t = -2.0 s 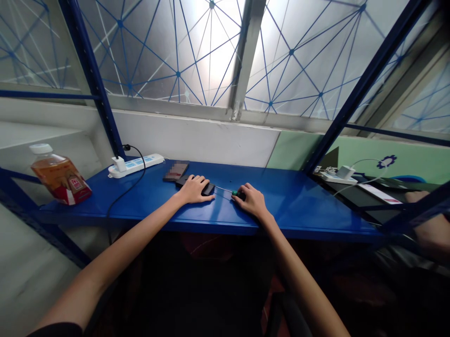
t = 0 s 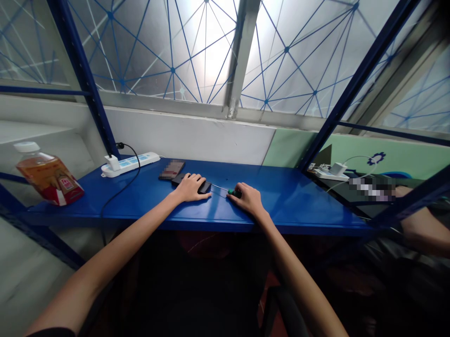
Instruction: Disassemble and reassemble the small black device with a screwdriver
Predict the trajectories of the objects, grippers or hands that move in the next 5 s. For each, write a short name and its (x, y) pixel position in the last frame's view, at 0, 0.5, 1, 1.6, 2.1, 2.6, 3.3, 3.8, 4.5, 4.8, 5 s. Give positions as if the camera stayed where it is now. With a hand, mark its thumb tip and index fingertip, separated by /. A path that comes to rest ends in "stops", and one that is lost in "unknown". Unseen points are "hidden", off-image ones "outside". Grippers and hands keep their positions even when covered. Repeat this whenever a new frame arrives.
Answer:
green and black screwdriver: (231, 192) (231, 191) (230, 191) (231, 190) (232, 190) (232, 189) (241, 186) (239, 186) (226, 198) stops
left hand: (211, 194)/(206, 182) (211, 194)/(206, 182) (211, 194)/(206, 182) (211, 195)/(207, 181) (217, 200)/(217, 186) (216, 198)/(216, 182) (228, 190)/(222, 183) (202, 184)/(201, 178) stops
right hand: (228, 194)/(235, 193) (229, 191)/(235, 196) (228, 195)/(235, 192) (230, 190)/(236, 195) (230, 190)/(236, 195) (232, 189)/(237, 195) (239, 185)/(243, 192) (237, 186)/(241, 193) (224, 198)/(232, 203) stops

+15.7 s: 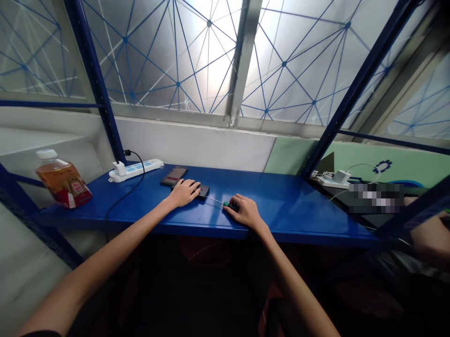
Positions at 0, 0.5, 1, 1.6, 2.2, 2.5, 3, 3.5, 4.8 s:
green and black screwdriver: (226, 204) (227, 203) (230, 199) (235, 197) (235, 196) (238, 196) (242, 196) stops
left hand: (199, 190)/(201, 185) (199, 187)/(202, 183) (212, 189)/(214, 187) (220, 184)/(219, 185) (222, 182)/(225, 183) (224, 180)/(224, 181) (227, 182)/(229, 178) (194, 198)/(200, 185) (198, 179)/(200, 181)
right hand: (225, 207)/(231, 208) (226, 207)/(231, 206) (228, 203)/(233, 204) (232, 199)/(238, 202) (233, 199)/(239, 202) (236, 197)/(241, 201) (239, 196)/(244, 202) (241, 199)/(245, 199) (240, 191)/(245, 195)

